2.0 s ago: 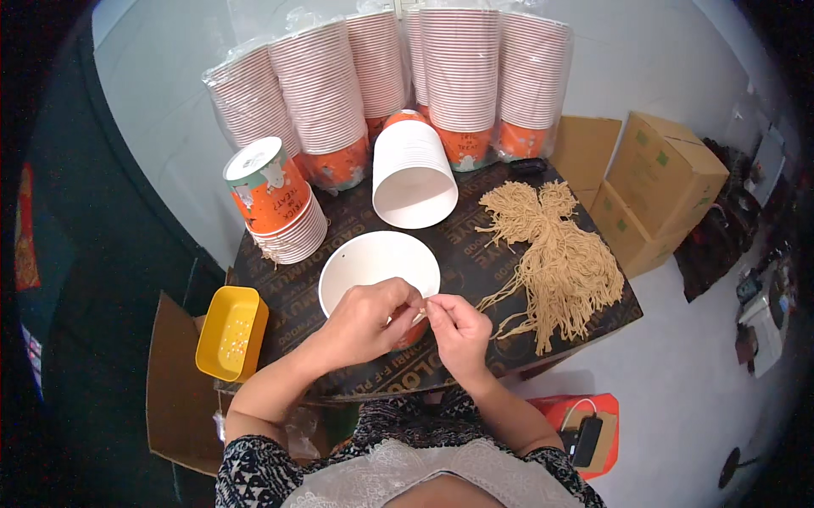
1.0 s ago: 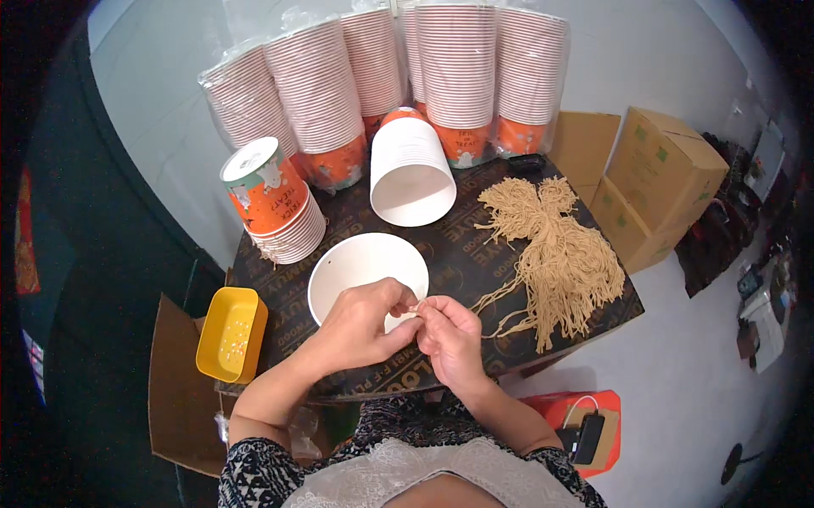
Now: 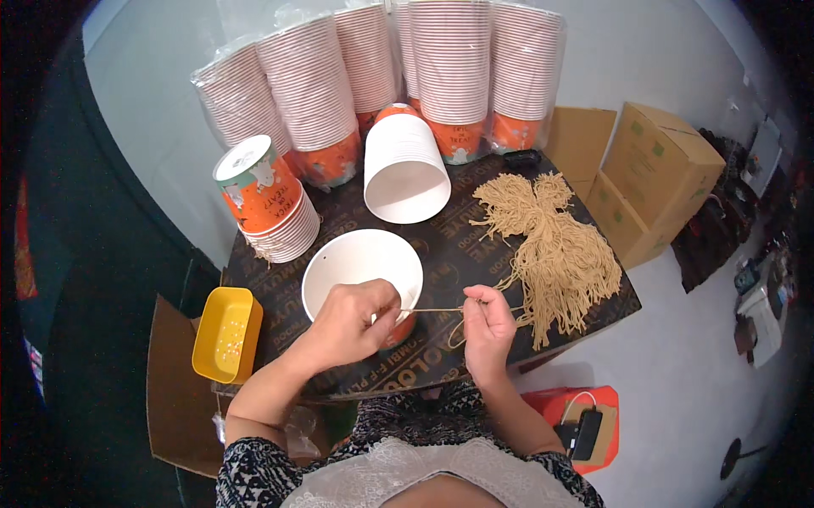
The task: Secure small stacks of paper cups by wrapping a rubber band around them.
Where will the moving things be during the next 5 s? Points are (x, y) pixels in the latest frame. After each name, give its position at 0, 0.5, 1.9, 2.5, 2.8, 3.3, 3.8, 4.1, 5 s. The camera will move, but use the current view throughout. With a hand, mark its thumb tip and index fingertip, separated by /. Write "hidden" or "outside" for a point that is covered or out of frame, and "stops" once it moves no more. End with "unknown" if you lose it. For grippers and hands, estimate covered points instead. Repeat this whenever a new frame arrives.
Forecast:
orange paper bucket with white inside: (362, 278) (378, 296) (353, 287) stops
tan twine string: (443, 310) (469, 287) (409, 276) (423, 273) (413, 270) (413, 271) (409, 269) (409, 269) (402, 267)
left hand: (390, 315)/(390, 312) (348, 293)/(361, 291) (423, 370)/(418, 352) (401, 381)/(402, 381) (410, 377)/(402, 378) (383, 357)/(383, 362) (362, 354)/(365, 359) (361, 355)/(366, 358) (389, 318)/(397, 310)
right hand: (467, 302)/(464, 293) (486, 272)/(479, 260) (465, 285)/(460, 283) (446, 299)/(438, 289) (421, 363)/(408, 351) (425, 342)/(430, 344) (411, 327)/(420, 333) (410, 326)/(419, 331) (402, 321)/(410, 324)

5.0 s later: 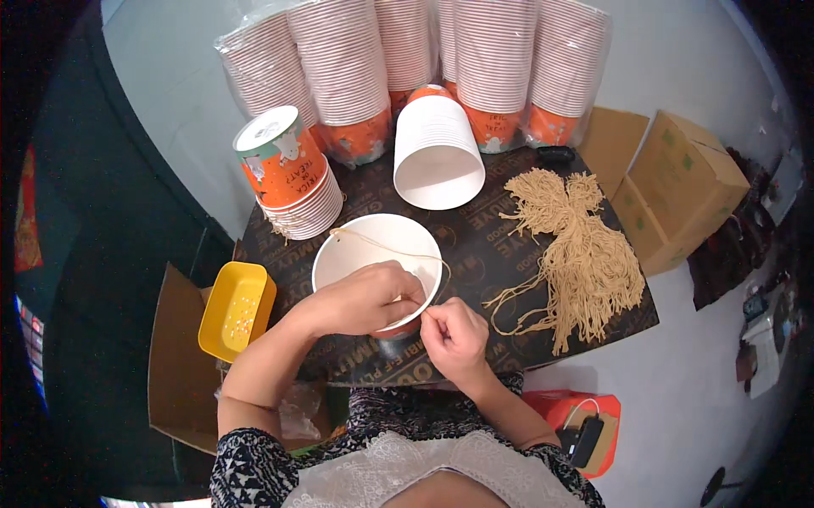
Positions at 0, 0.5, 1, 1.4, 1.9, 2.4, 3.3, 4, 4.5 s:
left hand: (411, 310)/(420, 302) (399, 299)/(392, 299) (414, 298)/(410, 307) (419, 303)/(420, 298) (427, 301)/(425, 301) (421, 306)/(421, 301) (426, 306)/(420, 296) (423, 299)/(421, 290) (429, 295)/(421, 294)
right hand: (423, 314)/(432, 318) (428, 313)/(435, 305) (427, 313)/(431, 308) (451, 291)/(447, 273) (441, 284)/(428, 274) (440, 293)/(437, 279) (447, 296)/(449, 287) (444, 294)/(435, 278) (439, 298)/(442, 292)

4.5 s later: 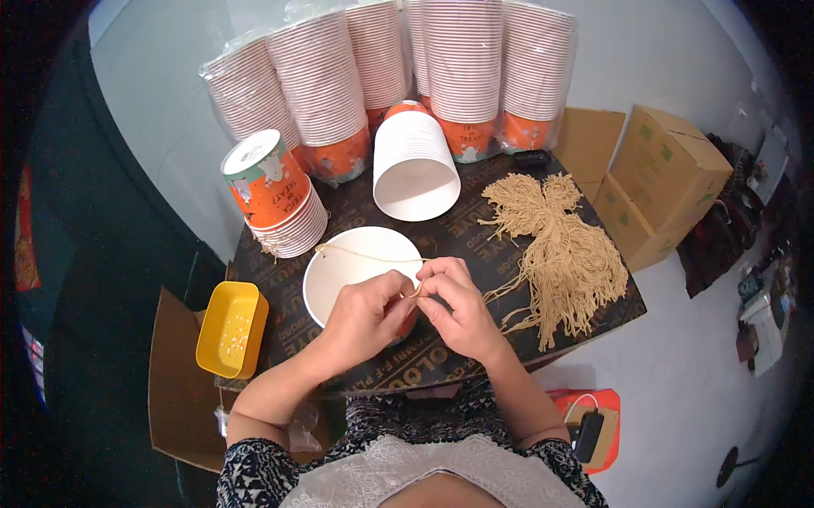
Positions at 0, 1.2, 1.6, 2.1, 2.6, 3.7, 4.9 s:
orange paper bucket with white inside: (364, 279) (368, 280) (367, 282) (375, 278) (370, 276) (384, 283) (191, 156)
left hand: (411, 300)/(404, 300) (399, 318)/(396, 311) (404, 319)/(400, 313) (403, 308)/(397, 302) (404, 314)/(398, 312) (330, 284)/(318, 282) (247, 135)/(239, 128)
right hand: (421, 303)/(424, 297) (427, 298)/(428, 298) (419, 304)/(423, 301) (419, 314)/(417, 312) (418, 312)/(414, 314) (439, 307)/(443, 310) (489, 339)/(483, 335)

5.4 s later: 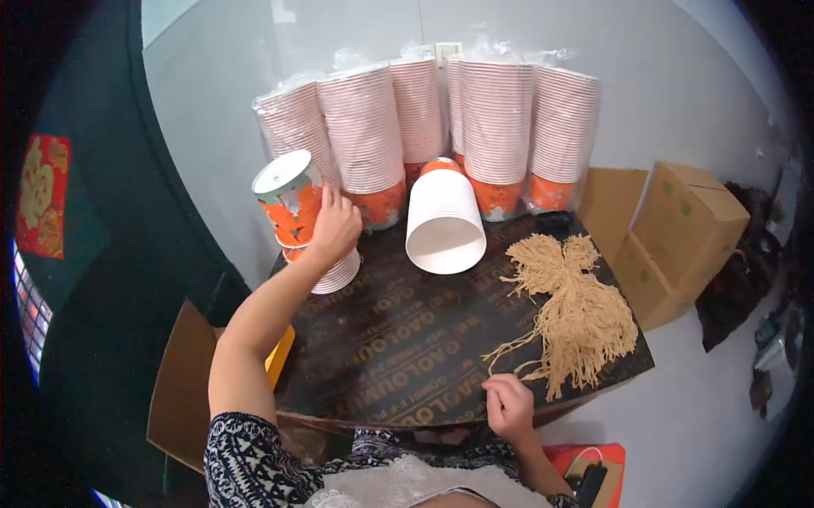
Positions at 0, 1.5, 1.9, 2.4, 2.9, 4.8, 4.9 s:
orange paper bucket with white inside: (445, 241) (448, 253) (428, 314) (391, 353) (393, 343) (409, 328) (411, 329)
yellow plastic tray: (279, 353) (279, 353) (279, 353) (279, 353) (279, 353) (252, 349) (251, 350)
left hand: (351, 220)/(343, 211) (412, 277)/(406, 278) (358, 336)/(365, 330) (413, 386)/(406, 323) (421, 383)/(404, 326) (240, 333)/(239, 333) (239, 334)/(237, 334)
right hand: (491, 390)/(487, 386) (487, 270)/(494, 268) (493, 312)/(495, 304) (445, 327)/(446, 320) (443, 358)/(435, 357) (428, 377)/(426, 372) (429, 377)/(426, 371)

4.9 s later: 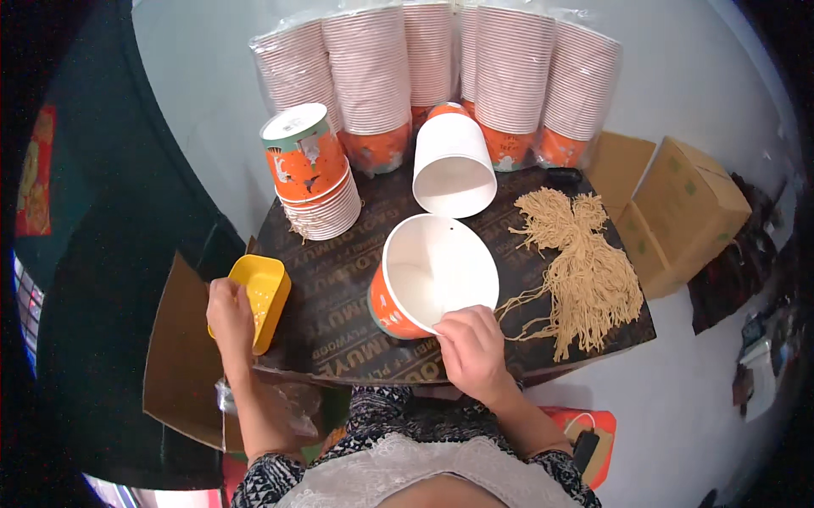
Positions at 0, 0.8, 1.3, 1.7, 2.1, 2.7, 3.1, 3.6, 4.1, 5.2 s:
tan twine string: (519, 298) (519, 298) (516, 308) (544, 289) (530, 304) (554, 303) (542, 317) (531, 340) (543, 329) (544, 321)
yellow plastic tray: (253, 302) (268, 294) (259, 299) stops
left hand: (241, 285)/(239, 285) (261, 280)/(263, 265) (392, 364)/(402, 360) (421, 376)/(425, 376) (463, 383)/(461, 382) (493, 354)/(495, 329) (483, 359)/(480, 355) (413, 354)/(409, 353) (389, 335)/(389, 329) (414, 318)/(412, 313)
right hand: (446, 331)/(446, 324) (553, 325)/(557, 321) (505, 309)/(507, 306) (494, 305)/(496, 305) (524, 296)/(526, 299) (505, 339)/(500, 346) (499, 353)/(498, 346) (459, 374)/(465, 371) (463, 361)/(469, 361) (464, 337)/(473, 342)

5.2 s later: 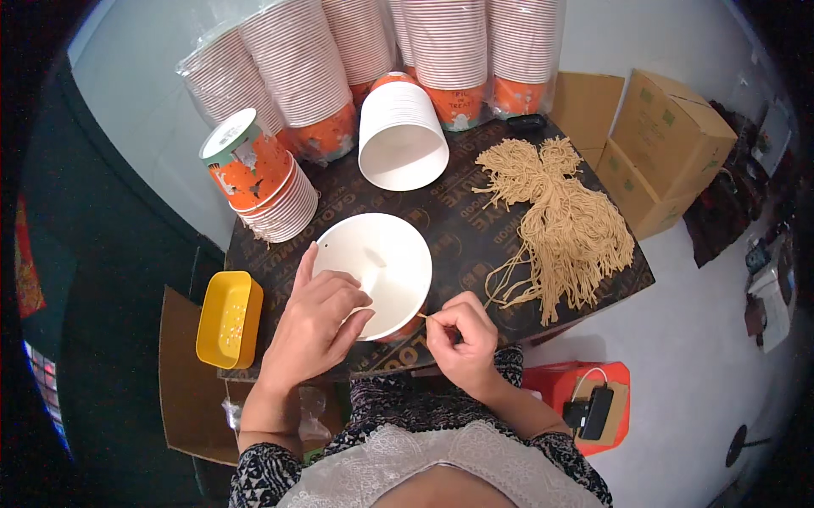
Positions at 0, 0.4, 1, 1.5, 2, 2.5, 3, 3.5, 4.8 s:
tan twine string: (490, 301) (488, 301) (479, 305) (488, 305) (489, 303) (489, 302) (489, 302) (490, 301) (501, 266)
left hand: (365, 311)/(361, 307) (373, 312)/(371, 305) (412, 348)/(410, 338) (371, 297)/(370, 298) (384, 298)/(384, 294) (391, 309)/(404, 294) (402, 315)/(415, 302) (405, 309)/(403, 307) (417, 303)/(415, 300)
right hand: (429, 319)/(437, 323) (430, 321)/(435, 322) (425, 341)/(429, 343) (429, 324)/(436, 333) (424, 319)/(433, 328) (422, 318)/(430, 327) (419, 320)/(427, 323) (419, 319)/(426, 317) (436, 304)/(421, 305)

